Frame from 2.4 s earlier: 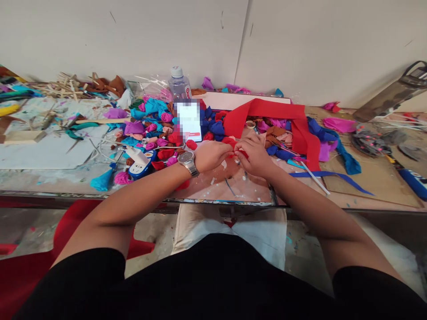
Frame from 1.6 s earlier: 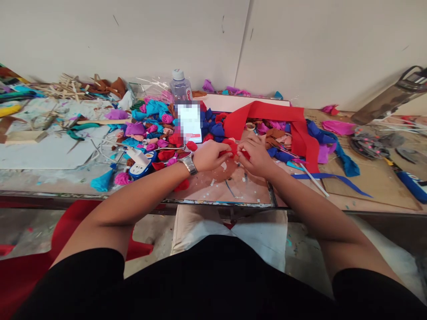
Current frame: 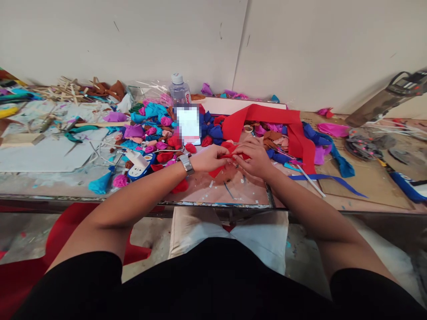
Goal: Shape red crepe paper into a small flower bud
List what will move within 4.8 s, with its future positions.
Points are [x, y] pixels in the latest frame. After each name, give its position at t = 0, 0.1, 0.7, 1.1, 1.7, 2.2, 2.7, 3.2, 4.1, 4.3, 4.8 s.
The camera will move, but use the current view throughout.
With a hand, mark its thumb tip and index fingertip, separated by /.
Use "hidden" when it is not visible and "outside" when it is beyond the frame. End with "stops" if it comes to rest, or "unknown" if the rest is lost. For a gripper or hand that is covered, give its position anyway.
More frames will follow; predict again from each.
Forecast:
left hand: [232, 161]/[228, 165] [231, 161]/[228, 166] [234, 162]/[231, 165] [235, 157]/[231, 164] [231, 155]/[230, 159] [233, 155]/[228, 162] [231, 153]/[229, 156] [231, 155]/[232, 156] [232, 157]/[231, 158] [231, 155]/[228, 158] [222, 157]/[228, 157]

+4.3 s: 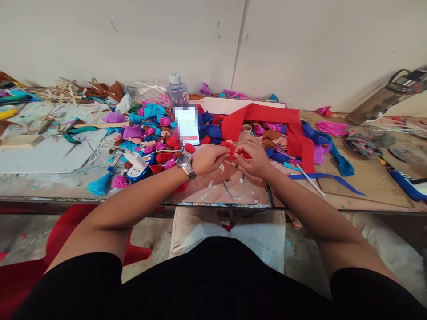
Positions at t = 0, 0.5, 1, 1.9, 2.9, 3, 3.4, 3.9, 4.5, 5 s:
left hand: [229, 155]/[226, 158] [221, 157]/[227, 157] [230, 159]/[227, 163] [230, 162]/[226, 167] [229, 154]/[229, 156] [229, 154]/[228, 156] [229, 154]/[228, 157] [230, 154]/[229, 155] [229, 154]/[228, 157] [229, 156]/[228, 159]

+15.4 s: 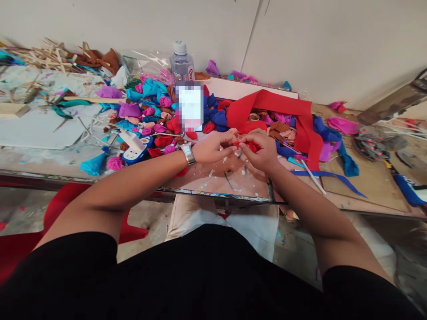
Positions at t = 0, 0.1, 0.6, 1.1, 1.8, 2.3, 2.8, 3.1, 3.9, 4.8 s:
left hand: [239, 148]/[235, 151] [237, 149]/[236, 147] [237, 145]/[236, 146] [236, 148]/[236, 144] [232, 144]/[236, 144] [242, 144]/[234, 150] [231, 143]/[236, 143] [231, 145]/[235, 146] [234, 144]/[234, 143] [237, 143]/[234, 145]

